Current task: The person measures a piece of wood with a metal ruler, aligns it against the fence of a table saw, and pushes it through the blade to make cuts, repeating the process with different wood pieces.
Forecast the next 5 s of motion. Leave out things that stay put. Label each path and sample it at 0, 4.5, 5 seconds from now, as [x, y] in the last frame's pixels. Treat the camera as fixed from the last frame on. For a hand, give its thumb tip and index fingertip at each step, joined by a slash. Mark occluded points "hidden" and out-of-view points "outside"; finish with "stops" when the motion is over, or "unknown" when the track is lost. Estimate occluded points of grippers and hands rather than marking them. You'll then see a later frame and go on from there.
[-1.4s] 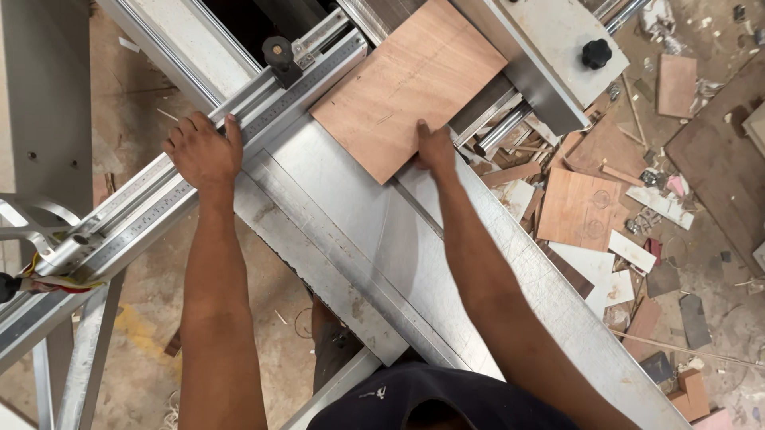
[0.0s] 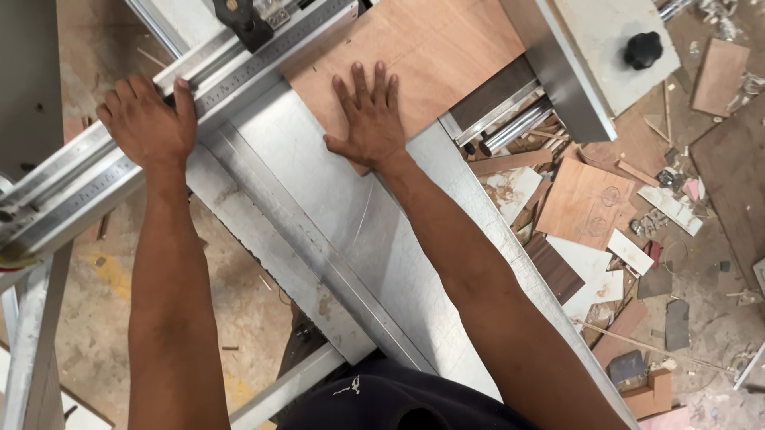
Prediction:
walnut-laminated plywood panel: [404, 62] hidden [364, 25]

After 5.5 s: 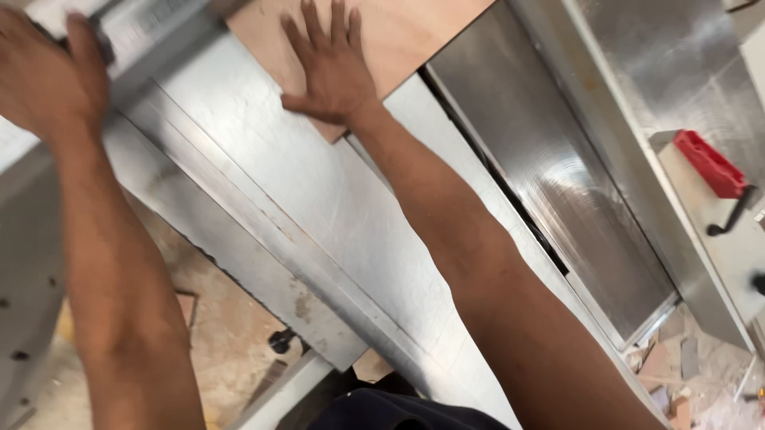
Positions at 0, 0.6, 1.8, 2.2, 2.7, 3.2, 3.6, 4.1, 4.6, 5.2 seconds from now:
walnut-laminated plywood panel: [371, 36] outside [509, 227] outside outside outside outside outside stops
walnut-laminated plywood panel: hidden outside outside outside outside outside outside outside outside [616, 417]
sliding saw table with crosscut fence: [275, 179] [291, 158] [461, 277] stops
left hand: [68, 36]/[22, 26] [85, 22]/[43, 39] [369, 284]/[361, 233] outside outside outside outside outside outside outside
right hand: [286, 97]/[287, 11] [290, 95]/[323, 31] [526, 286]/[564, 278] outside outside outside outside outside outside outside

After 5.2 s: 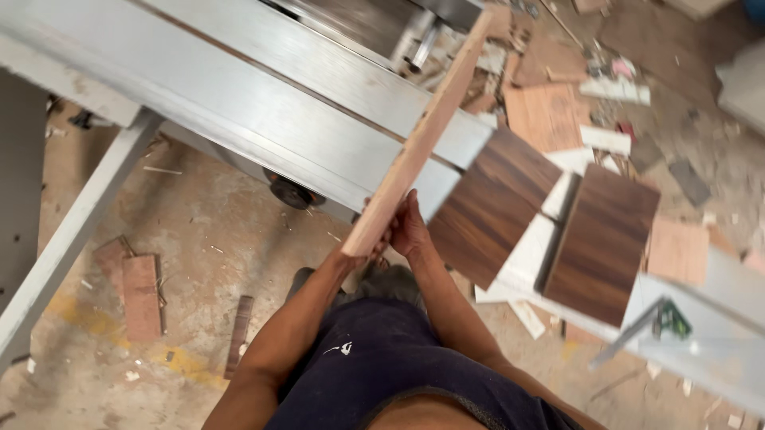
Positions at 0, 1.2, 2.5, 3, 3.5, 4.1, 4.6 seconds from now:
walnut-laminated plywood panel: [418, 134] [326, 32] [345, 56] [341, 41] [336, 32] [331, 27] [313, 17]
sliding saw table with crosscut fence: [221, 84] [171, 71] [293, 159] [285, 137] [285, 137] [300, 136] [297, 138]
left hand: [379, 213]/[392, 218] [144, 206]/[149, 221] [320, 293]/[320, 301] [321, 109]/[303, 108] [323, 115]/[294, 110] [183, 82]/[186, 103] [164, 75]/[168, 94]
right hand: [418, 193]/[383, 192] [311, 58]/[288, 65] [367, 61]/[370, 64] [367, 47]/[365, 71] [313, 86]/[309, 67] [307, 91]/[302, 65] [291, 79]/[288, 45]

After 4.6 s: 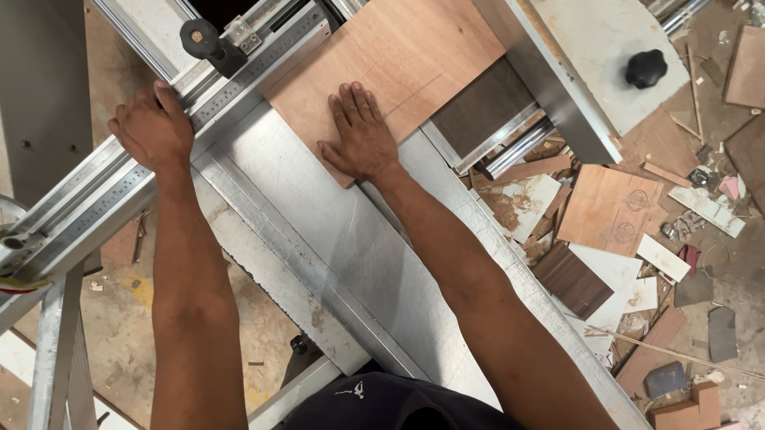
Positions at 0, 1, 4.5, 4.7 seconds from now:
walnut-laminated plywood panel: [382, 74] [334, 12] outside outside
sliding saw table with crosscut fence: [305, 209] [274, 175] [261, 124] [268, 121]
left hand: [160, 87]/[163, 104] [95, 22]/[103, 37] outside outside
right hand: [322, 144]/[336, 96] [274, 81]/[290, 29] outside [257, 1]/outside

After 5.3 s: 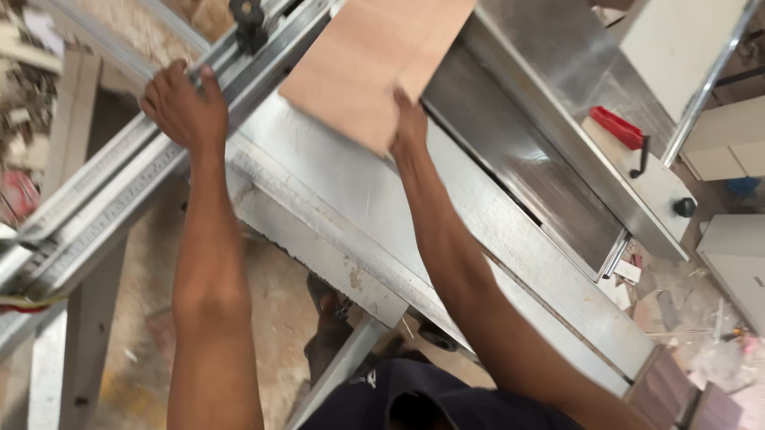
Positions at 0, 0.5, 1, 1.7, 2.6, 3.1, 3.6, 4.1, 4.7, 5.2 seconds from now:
walnut-laminated plywood panel: [377, 60] [558, 255] outside outside outside outside outside outside outside outside
sliding saw table with crosscut fence: [323, 185] [533, 296] stops
left hand: [204, 66]/[186, 68] [525, 382]/[539, 314] outside outside outside outside outside outside outside outside
right hand: [398, 95]/[391, 96] [498, 272]/[467, 248] outside/[603, 405] outside/[650, 413] outside outside outside outside outside outside

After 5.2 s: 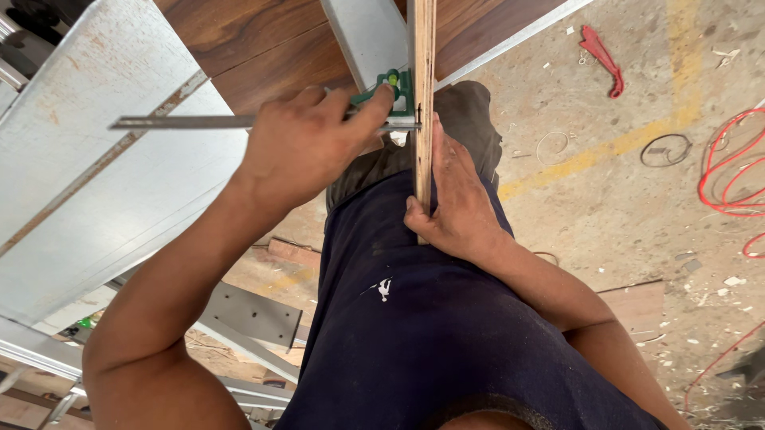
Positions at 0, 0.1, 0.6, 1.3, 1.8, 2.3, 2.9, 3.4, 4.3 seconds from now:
walnut-laminated plywood panel: [423, 102] [427, 102] [437, 92] [426, 91] [427, 77] [411, 80] [404, 78] stops
green combination square with metal ruler: [341, 116] [336, 114] [316, 111] [291, 109] [346, 147] [338, 147] [340, 157] [346, 167] [334, 158]
left hand: [373, 139]/[372, 98] [375, 131]/[383, 90] [378, 122]/[385, 98] [359, 118]/[356, 108] [384, 149]/[357, 140] [378, 151]/[358, 145] [380, 158]/[357, 140] [383, 166]/[368, 149] [372, 177]/[355, 140]
right hand: [415, 204]/[445, 121] [415, 204]/[444, 121] [417, 202]/[447, 119] [418, 196]/[449, 116] [427, 186]/[456, 108] [423, 183]/[454, 106] [419, 187]/[442, 112] [412, 190]/[404, 135] [401, 195]/[401, 139]

